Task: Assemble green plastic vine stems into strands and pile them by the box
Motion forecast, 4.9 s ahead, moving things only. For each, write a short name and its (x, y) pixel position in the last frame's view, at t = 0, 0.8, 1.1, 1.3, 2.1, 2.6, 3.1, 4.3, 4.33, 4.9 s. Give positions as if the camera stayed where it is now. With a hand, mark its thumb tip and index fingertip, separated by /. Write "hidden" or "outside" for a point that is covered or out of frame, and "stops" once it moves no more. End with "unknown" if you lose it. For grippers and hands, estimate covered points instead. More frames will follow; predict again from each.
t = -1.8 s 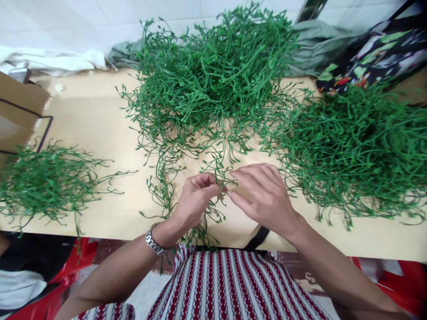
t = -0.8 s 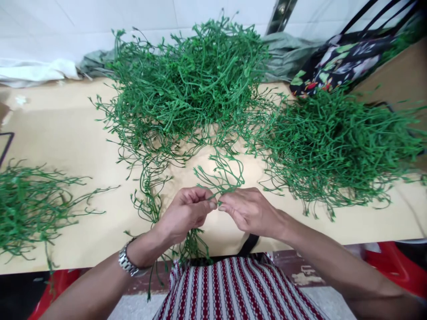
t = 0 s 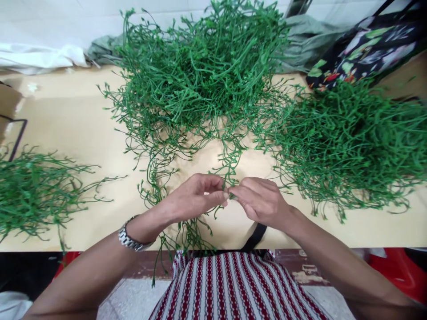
green plastic branching vine stem: (219, 194) (235, 209) (238, 219) (213, 197) (223, 199) (219, 195) (224, 195) (233, 210) (234, 209) (230, 205)
left hand: (228, 197)/(228, 202) (239, 216)/(233, 223) (231, 222)/(222, 231) (222, 201)/(214, 206) (228, 199)/(231, 206) (231, 189)/(226, 195) (232, 198)/(233, 199) (240, 208)/(225, 220) (242, 206)/(229, 219) (243, 193)/(231, 206)
right hand: (239, 193)/(231, 196) (237, 217)/(255, 227) (270, 202)/(274, 214) (291, 171)/(289, 175) (238, 192)/(232, 187) (235, 198)/(232, 180) (259, 211)/(241, 168) (258, 194)/(252, 198) (253, 195)/(247, 200) (243, 197)/(237, 200)

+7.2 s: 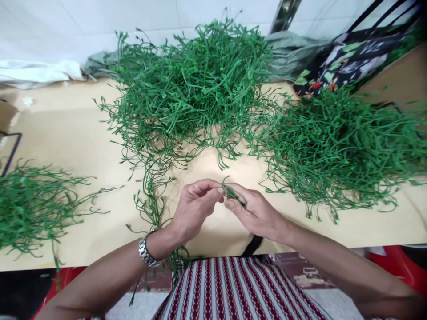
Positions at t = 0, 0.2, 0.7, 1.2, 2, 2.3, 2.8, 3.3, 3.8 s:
green plastic branching vine stem: (217, 197) (215, 196) (177, 216) (186, 203) (211, 205) (208, 203) (211, 201) (208, 197) (206, 200)
left hand: (226, 188)/(226, 194) (221, 189)/(218, 191) (190, 175)/(182, 180) (196, 142)/(194, 145) (212, 197)/(216, 192) (211, 192)/(207, 193) (211, 190)/(207, 192) (205, 191)/(203, 194) (207, 190)/(205, 190)
right hand: (224, 202)/(218, 195) (225, 200)/(228, 212) (244, 229)/(250, 238) unknown

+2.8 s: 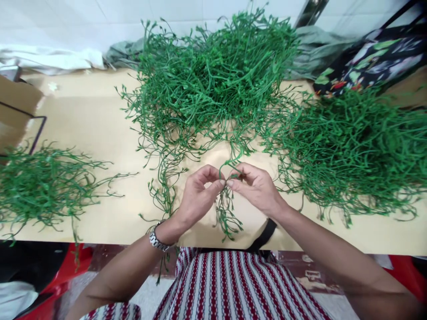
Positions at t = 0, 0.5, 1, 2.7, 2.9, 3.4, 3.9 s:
green plastic branching vine stem: (225, 191) (222, 188) (220, 190) (195, 192) (205, 192) (222, 190) (221, 194)
left hand: (226, 181)/(222, 182) (219, 181)/(217, 184) (223, 180)/(220, 180) (206, 181)/(205, 184) (217, 174)/(213, 176) (229, 178)/(225, 179) (226, 192)/(222, 191)
right hand: (227, 182)/(232, 183) (229, 186)/(230, 186) (226, 176)/(228, 186) (301, 174)/(294, 171) (300, 172)/(296, 158) (228, 187)/(231, 195) (226, 191)/(227, 196)

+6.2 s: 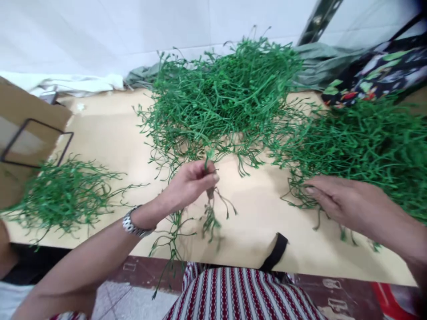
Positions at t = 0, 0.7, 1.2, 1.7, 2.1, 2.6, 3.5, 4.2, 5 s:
green plastic branching vine stem: (211, 197) (226, 195) (228, 232) (168, 189) (203, 196) (222, 195) (214, 188) (219, 207) (218, 189)
left hand: (219, 182)/(213, 188) (236, 185)/(228, 190) (245, 231)/(237, 250) (191, 175)/(184, 201) (209, 178)/(201, 184) (224, 182)/(220, 182) (232, 196)/(231, 202) (232, 208)/(229, 209) (230, 190)/(225, 191)

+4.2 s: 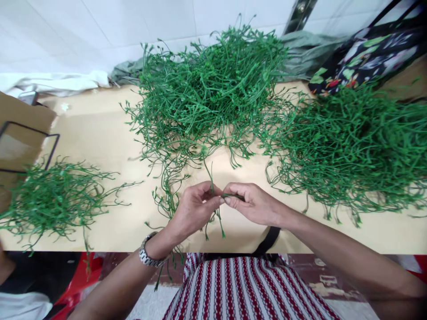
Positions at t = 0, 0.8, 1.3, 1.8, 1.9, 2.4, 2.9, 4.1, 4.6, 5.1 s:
green plastic branching vine stem: (213, 197) (210, 180) (221, 172) (220, 176) (219, 178) (193, 166) (202, 165) (144, 180) (34, 214) hidden
left hand: (225, 198)/(223, 199) (222, 180)/(218, 181) (239, 180)/(237, 182) (234, 186)/(233, 187) (233, 184)/(231, 186) (205, 157)/(200, 160) (215, 164)/(210, 167) (146, 199)/(155, 208) (51, 223)/(57, 233) (104, 208)/(106, 198)
right hand: (226, 199)/(226, 205) (310, 173)/(304, 161) (231, 193)/(240, 196) (235, 195)/(240, 205) (234, 196)/(234, 203) (240, 215)/(234, 227) (303, 168)/(304, 157) unknown

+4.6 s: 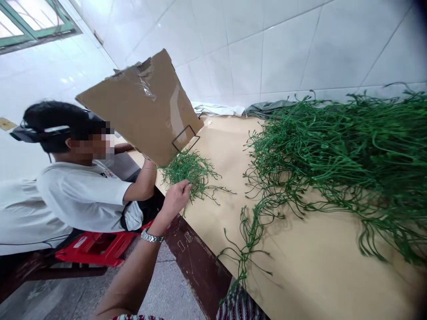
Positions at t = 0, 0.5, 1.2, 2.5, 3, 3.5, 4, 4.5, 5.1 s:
green plastic branching vine stem: (250, 236) (250, 236) (341, 273) (354, 266) (364, 267) (371, 271) (341, 277) (341, 278) (350, 287)
left hand: (192, 186)/(190, 193) (219, 196)/(221, 190) (281, 225)/(289, 227) (350, 265)/(343, 273) (343, 261)/(340, 267) (345, 259)/(356, 265) (397, 297)/(381, 293) (381, 283)/(354, 273) (412, 315)/(378, 305)

